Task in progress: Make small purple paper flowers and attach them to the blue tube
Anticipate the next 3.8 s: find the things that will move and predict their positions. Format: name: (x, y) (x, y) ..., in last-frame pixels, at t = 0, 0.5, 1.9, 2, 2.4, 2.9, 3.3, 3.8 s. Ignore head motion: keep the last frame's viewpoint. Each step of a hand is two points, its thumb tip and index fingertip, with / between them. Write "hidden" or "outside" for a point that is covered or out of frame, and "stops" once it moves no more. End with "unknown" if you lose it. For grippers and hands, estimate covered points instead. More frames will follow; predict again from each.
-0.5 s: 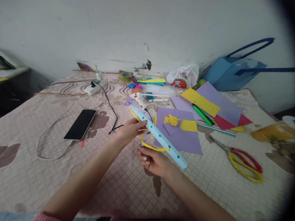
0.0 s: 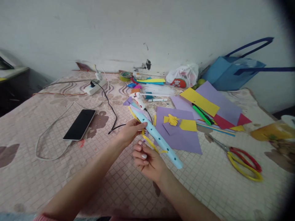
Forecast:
light blue paper tube with dots and yellow strip: (156, 135) (154, 139) (151, 140) (151, 140) (151, 140) (149, 139) (145, 138) (142, 140)
small purple paper flower: (144, 144) (146, 146) (142, 147) (141, 147) (140, 148) (137, 149) (137, 149) (143, 147)
left hand: (148, 124)/(147, 124) (146, 129)/(145, 130) (135, 151)/(137, 153) (136, 151)/(136, 153) (134, 150)/(135, 152) (133, 153)/(133, 156) (135, 153)/(134, 157) (142, 152)/(143, 153)
right hand: (143, 145)/(142, 144) (149, 149)/(147, 147) (140, 148)/(141, 150) (140, 148)/(140, 150) (163, 159)/(161, 162) (163, 153)/(164, 154) (155, 159)/(153, 154) (152, 162)/(148, 159)

